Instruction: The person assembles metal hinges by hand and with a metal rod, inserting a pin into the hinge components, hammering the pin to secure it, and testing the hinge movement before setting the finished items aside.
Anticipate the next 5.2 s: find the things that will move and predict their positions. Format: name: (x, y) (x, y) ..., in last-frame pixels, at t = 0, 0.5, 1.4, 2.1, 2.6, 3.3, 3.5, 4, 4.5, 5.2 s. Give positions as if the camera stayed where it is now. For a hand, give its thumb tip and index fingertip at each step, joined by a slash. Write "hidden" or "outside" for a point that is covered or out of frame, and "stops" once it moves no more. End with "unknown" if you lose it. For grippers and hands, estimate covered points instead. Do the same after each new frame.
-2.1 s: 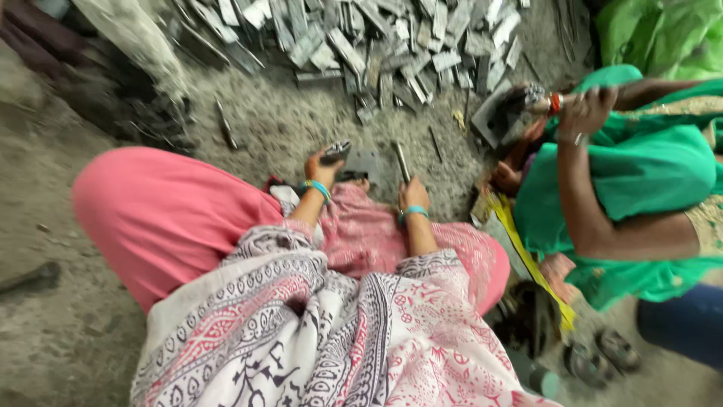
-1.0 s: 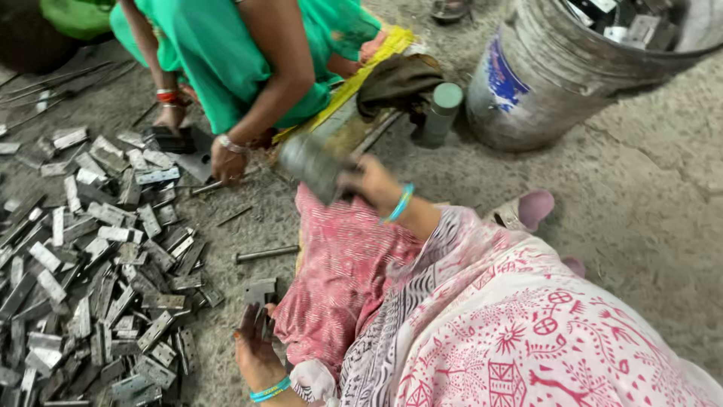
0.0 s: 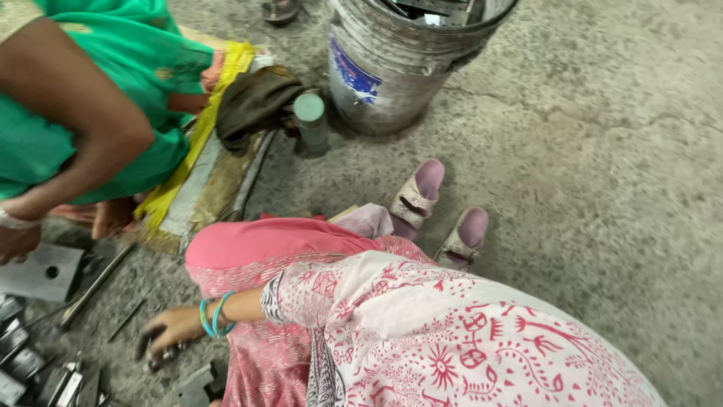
stack of steel and rusty hinges: hidden hidden hidden (248, 385) (238, 320) (254, 325) (252, 319) (260, 299) (262, 289) (262, 299)
steel hinge with pin: hidden hidden hidden hidden hidden (174, 264) (172, 262) (176, 258) (254, 266) (216, 236)
left hand: (218, 352)/(221, 341) (256, 305)/(257, 297) (280, 277)/(279, 271) (265, 297)/(261, 292) (247, 333)/(242, 330) (243, 337)/(241, 336) (242, 335)/(242, 334) (252, 313)/(251, 315) (255, 300)/(256, 304) (255, 306)/(258, 309)
right hand: (147, 359)/(135, 361) (249, 326)/(237, 322) (223, 371)/(210, 368) (268, 383)/(241, 369) (231, 314)/(221, 312) (198, 266)/(192, 258) (191, 259)/(175, 249) (194, 257)/(188, 245) (270, 245)/(248, 244) (237, 233)/(240, 230)

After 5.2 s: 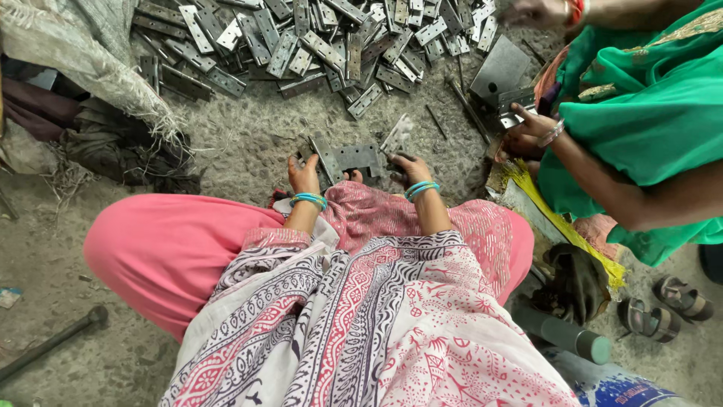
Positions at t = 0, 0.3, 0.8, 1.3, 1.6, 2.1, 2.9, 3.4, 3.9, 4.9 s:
stack of steel and rusty hinges: (319, 162) (319, 158) (320, 159) (320, 158) (318, 163) (322, 164) (323, 158) (324, 155) (333, 162) (328, 164)
steel hinge with pin: (395, 136) (377, 152) (382, 153) (384, 152) (388, 145) (368, 156) (337, 160) (339, 160) (346, 159) (379, 143)
left hand: (314, 155)/(306, 154) (313, 154)/(299, 151) (315, 154)/(303, 150) (315, 154)/(303, 153) (315, 156)/(300, 155) (317, 156)/(295, 157) (334, 155)/(320, 144) (335, 157)/(323, 143) (344, 163)/(322, 154) (325, 155)/(321, 153)
right hand: (394, 155)/(392, 155) (390, 169)/(387, 157) (381, 169)/(391, 156) (384, 173)/(396, 159) (393, 155)/(391, 158) (376, 174)/(377, 178) (353, 181)/(350, 172) (352, 188)/(353, 171) (357, 184)/(361, 158) (388, 155)/(380, 159)

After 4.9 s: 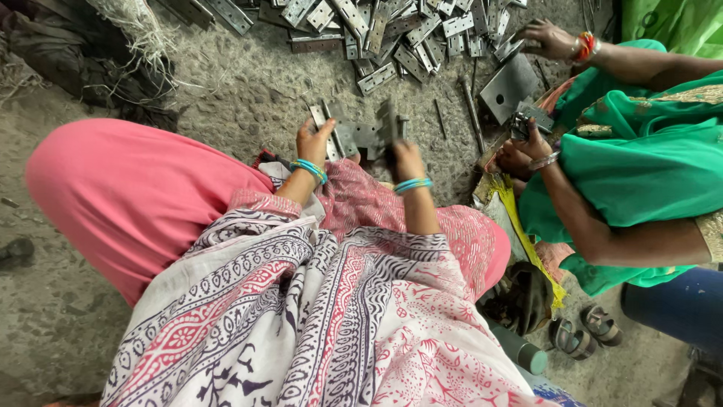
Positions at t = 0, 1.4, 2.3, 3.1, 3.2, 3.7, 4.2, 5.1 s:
metal rod with bolt head: (403, 130) (403, 130) (403, 130) (409, 135) (410, 134) (453, 107) (398, 121) (410, 136)
stack of steel and rusty hinges: (330, 131) (322, 128) (306, 120) stops
steel hinge with pin: (390, 124) (484, 75) (378, 127) (361, 127) (361, 130) (361, 125) (358, 128) (352, 133)
left hand: (331, 121)/(325, 118) (323, 121)/(317, 118) (302, 117)/(281, 107) (349, 130)/(361, 114) (347, 133)/(359, 119) (345, 127)/(346, 128) (343, 128)/(343, 128) (339, 126)/(335, 109)
right hand: (395, 139)/(385, 141) (456, 106)/(443, 109) (387, 149)/(381, 153) (403, 162)/(417, 154) (403, 166)/(416, 155) (423, 138)/(419, 139) (389, 146)/(402, 140) (397, 164)/(406, 164)

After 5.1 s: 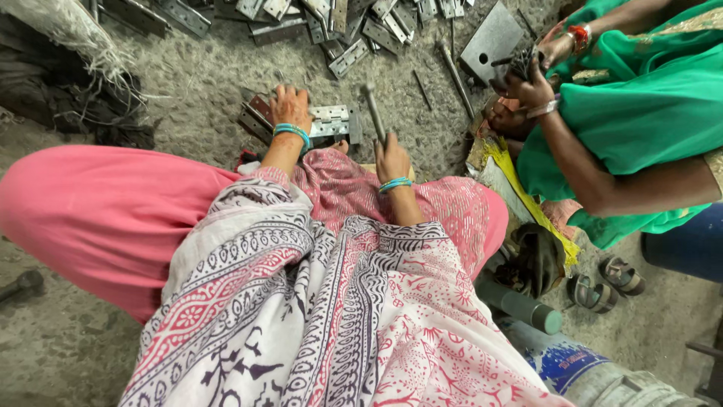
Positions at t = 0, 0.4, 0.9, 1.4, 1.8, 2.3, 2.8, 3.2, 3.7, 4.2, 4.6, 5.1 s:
metal rod with bolt head: (375, 115) (367, 131) (373, 112) (381, 107) (361, 120) (366, 113) (347, 123) (339, 122) (358, 122) (362, 127) stops
stack of steel and rusty hinges: (258, 118) (258, 118) (258, 118) (258, 118) (258, 118) (258, 118) (251, 117) (248, 117) (252, 100) (273, 117) (271, 115) (285, 103)
steel hinge with pin: (328, 121) (328, 121) (322, 126) (315, 123) (318, 122) (317, 123) (300, 107) (287, 104) hidden hidden hidden hidden
left hand: (311, 116)/(304, 99) (311, 121)/(304, 88) (313, 124)/(295, 108) (303, 122)/(275, 89) (305, 129)/(287, 82) (297, 123)/(288, 89) (293, 123)/(268, 112) (290, 125)/(268, 116) (244, 81)/(234, 87) (273, 120)/(237, 119) (272, 115)/(240, 108) (275, 94)/(267, 91)
right hand: (375, 145)/(385, 144) (374, 153)/(381, 150) (372, 142)/(380, 141) (382, 139)/(389, 133) (371, 150)/(381, 147) (374, 141)/(380, 134) (363, 148)/(368, 139) (363, 142)/(362, 133) (366, 147)/(373, 141) (369, 154)/(376, 145) (366, 158)/(373, 148) (364, 154)/(370, 150)

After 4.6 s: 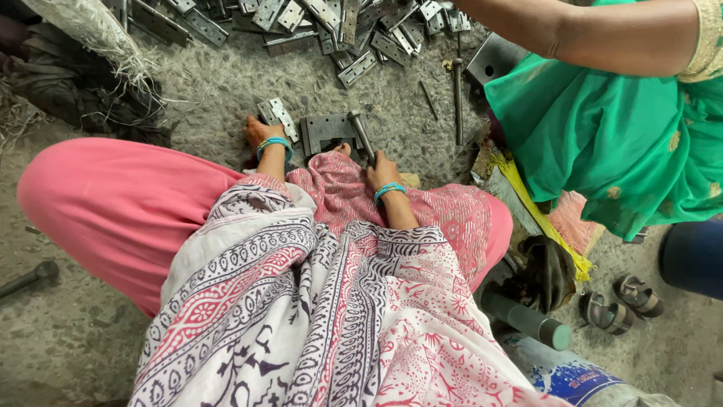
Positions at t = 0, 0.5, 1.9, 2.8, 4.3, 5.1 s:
metal rod with bolt head: (363, 138) (363, 138) (297, 119) (375, 133) (464, 153) (464, 153)
stack of steel and rusty hinges: (278, 119) (292, 106) (302, 124) (310, 117) hidden hidden
left hand: (283, 125)/(253, 118) (286, 105)/(279, 102) (319, 125)/(314, 111) (316, 123)/(308, 110) (335, 134)/(344, 126) (442, 250)/(455, 231)
right hand: (370, 167)/(378, 158) (369, 163)/(376, 160) (332, 144)/(345, 137) (376, 154)/(385, 154) (553, 290)/(562, 264) (450, 257)/(470, 256)

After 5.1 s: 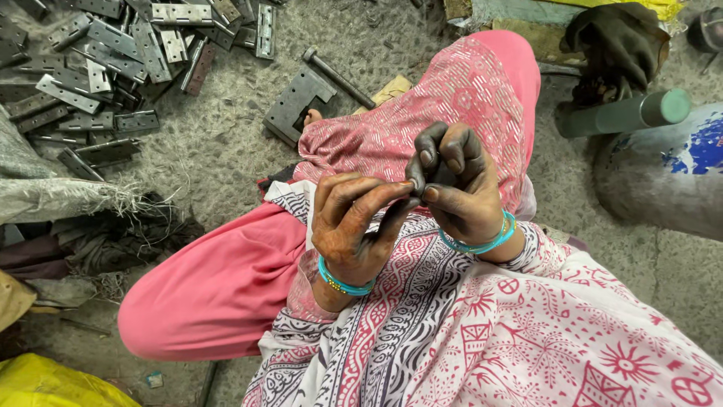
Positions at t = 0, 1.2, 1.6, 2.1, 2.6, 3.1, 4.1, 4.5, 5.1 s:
shiny hinge with protruding pin: hidden hidden hidden hidden hidden hidden (247, 25) (242, 93) (299, 46)
left hand: (414, 197)/(401, 185) (349, 184)/(338, 183) (341, 171)/(324, 174) (258, 162)/(239, 154) (180, 126)/(164, 113) (242, 120)/(215, 105) (257, 111)/(234, 102) (236, 90)/(197, 79) (268, 89)/(234, 74)
right hand: (429, 194)/(457, 165) (437, 185)/(464, 152) (445, 165)/(458, 142) (406, 113)/(413, 100) (358, 42)/(359, 31) (307, 23)/(307, 14) (269, 32)/(261, 17) (276, 109)/(259, 85) (316, 64)/(318, 66)

